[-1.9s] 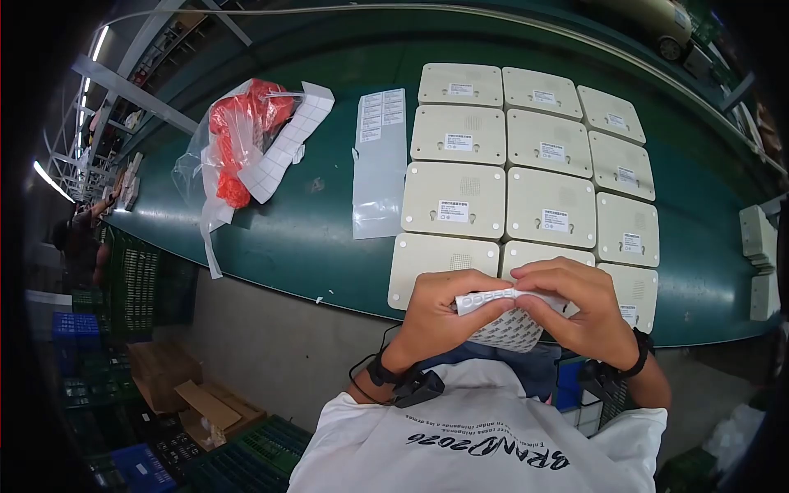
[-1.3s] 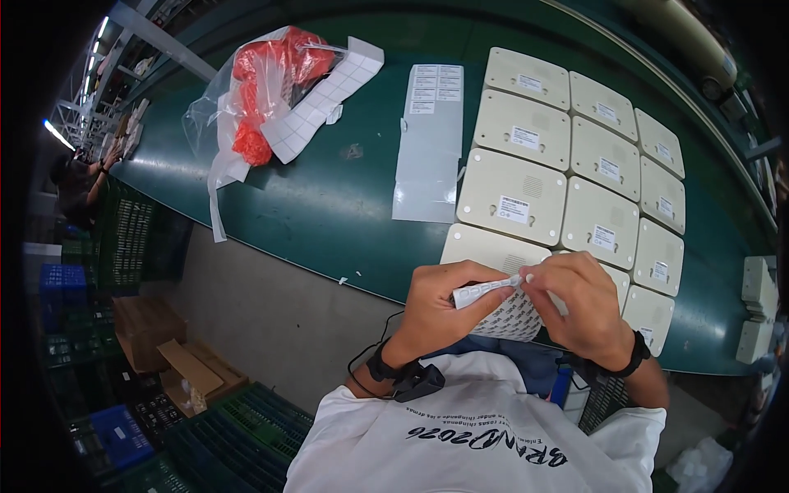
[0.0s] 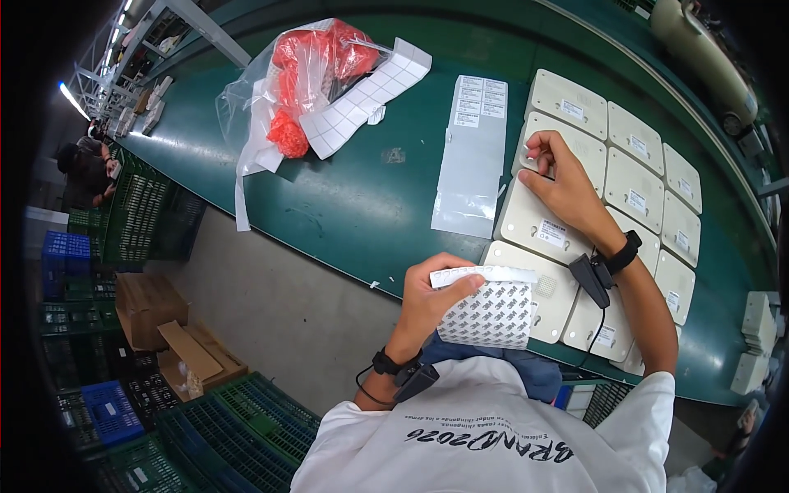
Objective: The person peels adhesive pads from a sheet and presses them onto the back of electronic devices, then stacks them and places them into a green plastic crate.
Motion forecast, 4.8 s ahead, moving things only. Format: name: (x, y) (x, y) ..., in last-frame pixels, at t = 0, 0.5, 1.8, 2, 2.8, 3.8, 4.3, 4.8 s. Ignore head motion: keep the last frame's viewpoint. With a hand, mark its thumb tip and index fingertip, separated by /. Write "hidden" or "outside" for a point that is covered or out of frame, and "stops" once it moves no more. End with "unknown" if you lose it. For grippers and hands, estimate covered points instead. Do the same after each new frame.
white adhesive pad sheet with printed backing: (487, 307) (483, 308) (480, 307) (477, 308) (478, 308) (508, 319) (541, 327) (551, 323)
left hand: (478, 280)/(474, 272) (472, 281)/(469, 271) (468, 284)/(468, 274) (466, 286)/(465, 276) (465, 286)/(463, 274) (500, 310)/(496, 295) (539, 319)/(547, 302) unknown
right hand: (525, 174)/(529, 153) (534, 152)/(533, 146) (550, 125)/(546, 123) (543, 119)/(544, 117) (542, 121)/(541, 120) (550, 195)/(532, 177) (567, 320)/(570, 307) (580, 312)/(587, 296)

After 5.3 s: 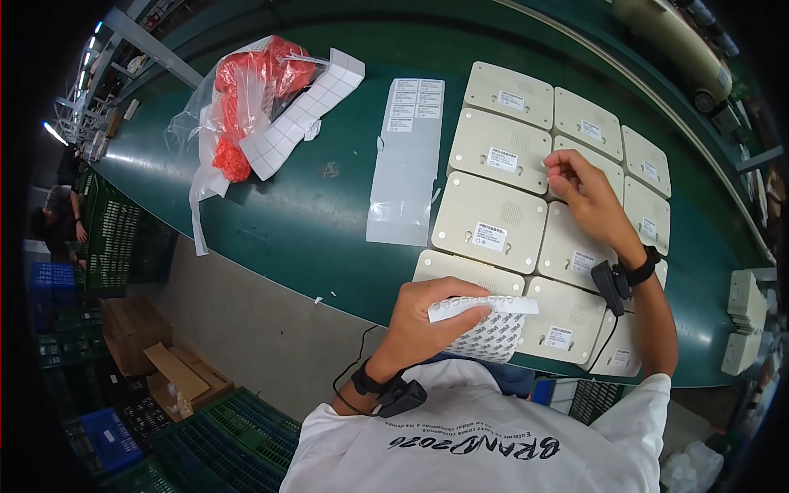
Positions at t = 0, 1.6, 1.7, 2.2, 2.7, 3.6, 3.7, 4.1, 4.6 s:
white adhesive pad sheet with printed backing: (488, 325) hidden (491, 325) (491, 329) (497, 336) (506, 337) stops
right hand: (554, 182)/(550, 170) (553, 140)/(554, 138) (553, 140)/(553, 139) (567, 156)/(553, 140) (529, 332)/(528, 314) (553, 321)/(562, 309) (549, 326)/(556, 313) (543, 330)/(553, 322) (543, 332)/(550, 333)

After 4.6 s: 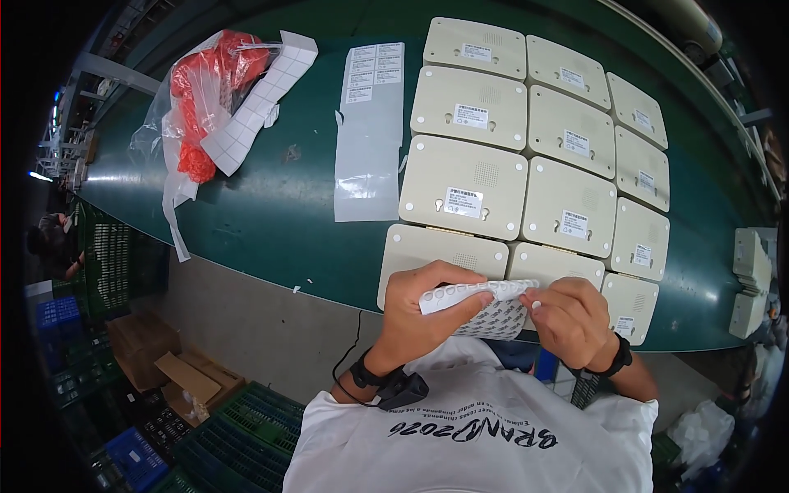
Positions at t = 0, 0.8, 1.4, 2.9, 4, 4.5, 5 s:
white adhesive pad sheet with printed backing: (488, 307) (491, 309) (491, 309) (481, 313) (506, 315) stops
left hand: (487, 303)/(479, 284) (488, 307)/(479, 285) (488, 307)/(481, 286) (478, 310)/(471, 290) (500, 301)/(509, 279) stops
right hand: (533, 304)/(539, 307) (545, 143)/(543, 131) (558, 119)/(551, 112) (540, 255)/(524, 214) (613, 223)/(613, 216) (612, 171)/(610, 164) (604, 160)/(612, 154)

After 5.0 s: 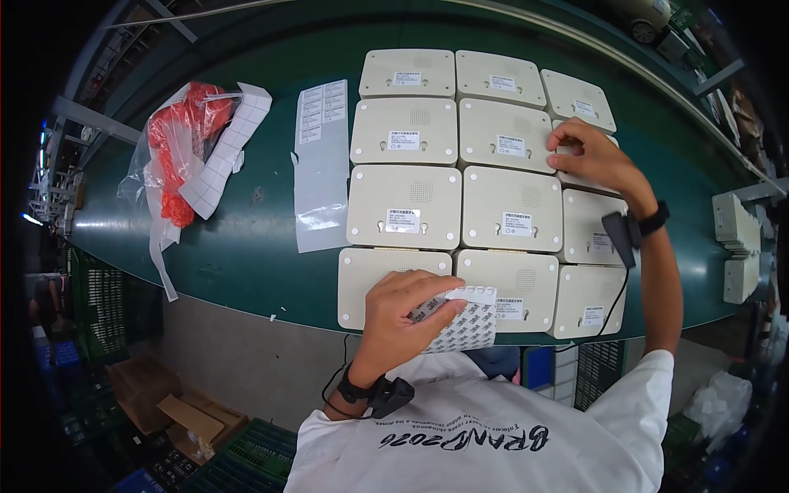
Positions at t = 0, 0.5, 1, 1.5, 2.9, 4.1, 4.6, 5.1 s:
white adhesive pad sheet with printed backing: (460, 319) (458, 321) (480, 329) (470, 334) (462, 343) (469, 337) (501, 321) (501, 321)
left hand: (456, 307)/(458, 285) (456, 306)/(458, 284) (455, 319)/(461, 298) (454, 339)/(455, 319) (465, 344)/(460, 334) (479, 322)/(472, 309) stops
right hand: (550, 157)/(559, 150) (556, 159)/(566, 153) (519, 320)/(514, 305) (498, 333)/(495, 319) (492, 339)/(488, 339) (490, 326)/(463, 311) (557, 116)/(557, 89) (550, 121)/(545, 93)

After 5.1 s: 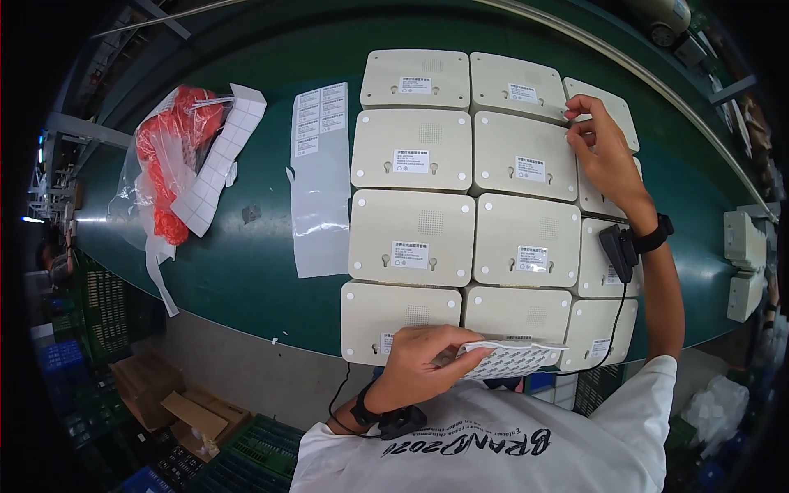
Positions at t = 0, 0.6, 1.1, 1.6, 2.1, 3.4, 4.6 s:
right hand: (570, 136)/(568, 105) (589, 144)/(574, 106) (584, 136)/(577, 104) (584, 147)/(582, 132) (603, 172)/(594, 156) (594, 204)/(593, 199) (592, 196)/(593, 191)

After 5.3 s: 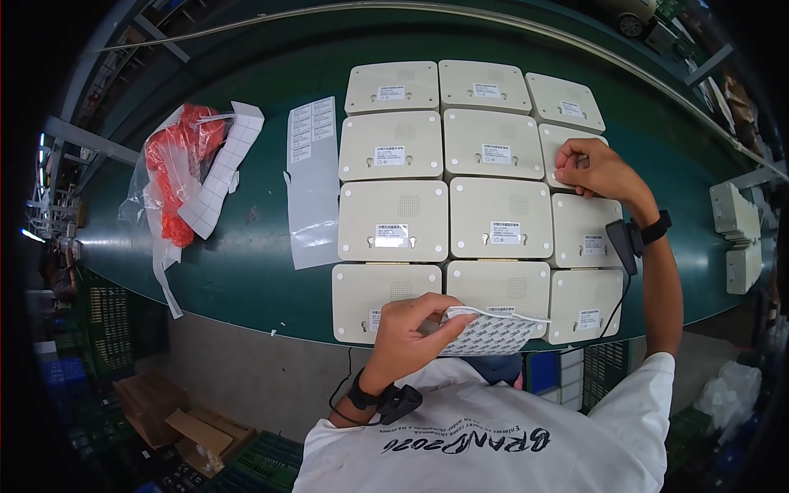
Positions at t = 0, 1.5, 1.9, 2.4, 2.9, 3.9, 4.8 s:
white adhesive pad sheet with printed backing: (489, 333) (473, 357) (491, 335) (490, 335) (491, 335) (492, 353) (489, 341)
left hand: (465, 319)/(461, 309) (478, 351)/(477, 343) (468, 332)/(465, 322) (462, 331)/(458, 319) (466, 335)/(460, 320) (479, 347)/(485, 341) (484, 338)/(478, 330)
right hand: (557, 174)/(562, 171) (504, 351)/(498, 344) (573, 268)/(575, 261) (616, 185)/(614, 183) (613, 184)/(613, 177) (515, 353)/(507, 341) (502, 349)/(495, 333)

